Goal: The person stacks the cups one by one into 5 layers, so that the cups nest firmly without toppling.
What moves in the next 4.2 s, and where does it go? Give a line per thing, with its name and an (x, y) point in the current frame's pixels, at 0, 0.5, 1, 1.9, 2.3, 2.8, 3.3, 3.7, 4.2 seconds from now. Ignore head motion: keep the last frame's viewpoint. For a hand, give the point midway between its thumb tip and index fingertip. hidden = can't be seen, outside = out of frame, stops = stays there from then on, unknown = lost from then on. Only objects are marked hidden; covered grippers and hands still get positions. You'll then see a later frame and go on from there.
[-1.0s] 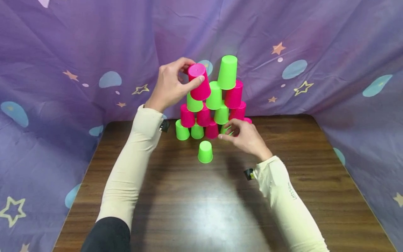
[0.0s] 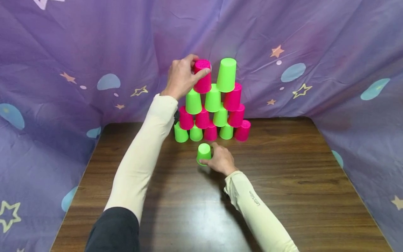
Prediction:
green plastic cup: (204, 154) (204, 154) (204, 153) (207, 151) (209, 147) (212, 136) (215, 124) (216, 111) (219, 85)
left hand: (209, 66) (208, 69) (200, 77) (172, 143) (172, 151) (172, 156) (173, 158) (174, 161) (177, 164)
right hand: (211, 152) (210, 151) (209, 148) (212, 146) (214, 140) (218, 130) (220, 119) (222, 105) (223, 80)

